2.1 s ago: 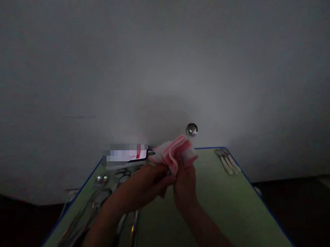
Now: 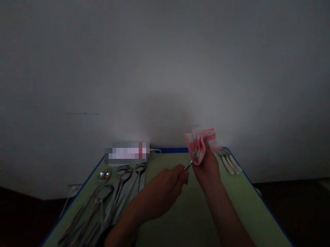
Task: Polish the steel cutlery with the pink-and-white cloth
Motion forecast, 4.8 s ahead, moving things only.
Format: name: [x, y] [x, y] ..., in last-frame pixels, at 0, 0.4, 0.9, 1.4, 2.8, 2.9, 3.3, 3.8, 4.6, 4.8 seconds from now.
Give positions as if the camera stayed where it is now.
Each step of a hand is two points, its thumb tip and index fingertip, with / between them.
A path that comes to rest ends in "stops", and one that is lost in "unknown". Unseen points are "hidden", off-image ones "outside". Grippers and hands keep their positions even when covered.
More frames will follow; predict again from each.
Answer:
pink-and-white cloth: [200, 143] [201, 180] [195, 206] [198, 194] [194, 147] [192, 145] [201, 146] [187, 149] [203, 144] [190, 147]
steel spoon: [191, 163] [181, 180] [178, 185] [175, 190] [182, 162] [180, 160] [183, 161] [187, 151] [193, 159] [189, 152]
left hand: [187, 174]/[185, 186] [168, 183]/[158, 197] [178, 191]/[171, 205] [167, 187]/[161, 201] [177, 170]/[175, 180] [175, 168]/[172, 178] [172, 173]/[169, 182] [179, 163]/[179, 171] [176, 185]/[180, 188] [180, 174]/[181, 184]
right hand: [207, 138]/[195, 134] [200, 180]/[195, 179] [189, 203]/[195, 211] [196, 192]/[201, 198] [201, 143]/[184, 145] [196, 142]/[185, 146] [201, 145]/[200, 141] [191, 146]/[184, 146] [209, 138]/[201, 136] [195, 146]/[186, 149]

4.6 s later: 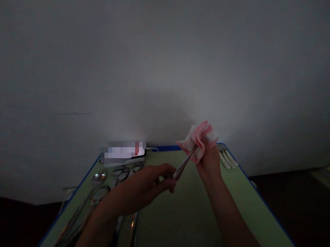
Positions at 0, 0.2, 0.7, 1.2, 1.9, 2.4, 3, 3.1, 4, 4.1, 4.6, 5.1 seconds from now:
pink-and-white cloth: [200, 140] [186, 143] [182, 145] [181, 169] [185, 179] [178, 170] [178, 170] [178, 170] [178, 170] [178, 170] [178, 172] [172, 166]
steel spoon: [190, 155] [186, 148] [182, 140] [166, 158] [143, 161] [176, 176] [216, 164] [217, 163] [219, 160] [219, 160] [219, 163] [219, 163]
left hand: [173, 182]/[177, 185] [176, 171]/[178, 181] [178, 163]/[179, 169] [139, 136]/[152, 135] [113, 137]/[115, 151] [153, 144]/[157, 161] [197, 188]/[195, 171] [197, 188]/[195, 172] [197, 188]/[195, 172] [197, 188]/[196, 172] [163, 177]/[168, 171] [141, 181]/[135, 186]
right hand: [205, 134]/[197, 132] [191, 142]/[183, 146] [184, 145]/[177, 149] [176, 164]/[175, 168] [181, 176]/[185, 179] [184, 175]/[176, 186] [216, 174]/[210, 163] [217, 174]/[210, 166] [222, 172]/[214, 161] [220, 171]/[214, 162] [192, 189]/[186, 173] [173, 182]/[168, 170]

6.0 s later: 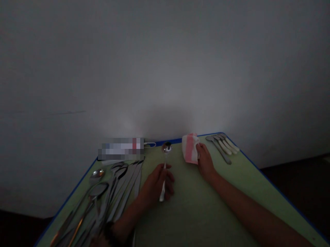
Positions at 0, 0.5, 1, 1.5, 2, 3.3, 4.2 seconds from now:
pink-and-white cloth: [191, 148] [180, 147] [173, 162] [188, 146] [179, 159] [186, 151] [185, 152]
steel spoon: [164, 172] [162, 164] [159, 163] [169, 171] [171, 176] [174, 161] [177, 165]
left hand: [169, 169]/[171, 167] [164, 166]/[167, 167] [162, 163]/[165, 166] [171, 170]/[175, 171] [175, 175]/[175, 185] [169, 169]/[172, 179] [174, 173]/[174, 185]
right hand: [198, 145]/[195, 147] [187, 150]/[183, 152] [180, 161]/[178, 159] [199, 142]/[196, 140] [183, 157]/[183, 149] [193, 149]/[190, 145] [193, 144]/[186, 145]

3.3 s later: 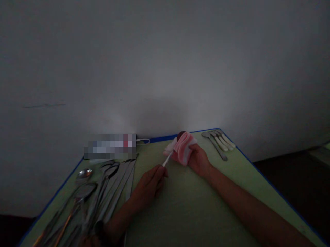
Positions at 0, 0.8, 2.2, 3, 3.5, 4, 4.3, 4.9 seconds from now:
steel spoon: [168, 158] [172, 163] [172, 166] [172, 166] [175, 166] [177, 169] [176, 168] [180, 167]
left hand: [163, 167]/[166, 177] [168, 172]/[169, 184] [169, 174]/[170, 184] [169, 176]/[169, 187] [171, 176]/[170, 187] [171, 184]/[169, 198] [171, 183]/[169, 195] [172, 192]/[166, 200]
right hand: [189, 146]/[185, 142] [189, 141]/[181, 142] [186, 144]/[183, 144] [183, 150]/[182, 147] [190, 141]/[183, 151] [185, 144]/[181, 147] [185, 145]/[182, 147] [188, 141]/[183, 148]

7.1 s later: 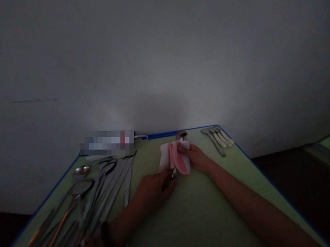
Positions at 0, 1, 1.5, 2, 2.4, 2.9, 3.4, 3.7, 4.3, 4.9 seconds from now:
pink-and-white cloth: [174, 158] [179, 143] [178, 150] [183, 144] [180, 149] [180, 147] [176, 151] [182, 145] [182, 148] [178, 154]
steel spoon: [176, 159] [170, 160] [173, 166] [181, 160] [179, 158] [177, 161] [176, 155] [177, 159] [178, 163] [179, 160]
left hand: [174, 181]/[173, 179] [165, 171]/[162, 182] [170, 181]/[163, 190] [172, 188]/[164, 194] [172, 182]/[168, 187] [169, 188]/[161, 195] [170, 178]/[166, 186] [168, 189]/[159, 196] [168, 184]/[162, 192] [173, 185]/[168, 193]
right hand: [179, 149]/[177, 150] [195, 135]/[183, 135] [181, 148]/[179, 143] [186, 139]/[184, 137] [183, 144]/[178, 144] [184, 141]/[182, 140] [180, 145]/[178, 145] [185, 141]/[183, 140] [185, 141]/[182, 139] [183, 144]/[177, 144]

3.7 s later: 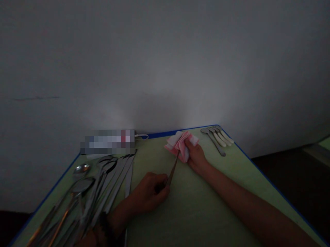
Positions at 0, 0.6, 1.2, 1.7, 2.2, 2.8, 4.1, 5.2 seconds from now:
pink-and-white cloth: [181, 145] [182, 148] [178, 153] [183, 146] [183, 152] [173, 165] [190, 185] [200, 177]
steel spoon: [177, 159] [178, 163] [179, 160] [178, 161] [180, 157] [169, 159] [181, 179] [180, 175]
left hand: [167, 189]/[159, 195] [168, 184]/[162, 192] [173, 184]/[168, 192] [170, 185]/[160, 195] [170, 175]/[169, 182] [152, 158]/[154, 154] [169, 187]/[166, 183] [168, 179]/[167, 183]
right hand: [185, 141]/[183, 140] [185, 141]/[182, 139] [183, 144]/[177, 144] [186, 139]/[185, 139] [186, 142]/[181, 142] [171, 162]/[169, 160] [178, 184]/[187, 183] [187, 179]/[197, 179]

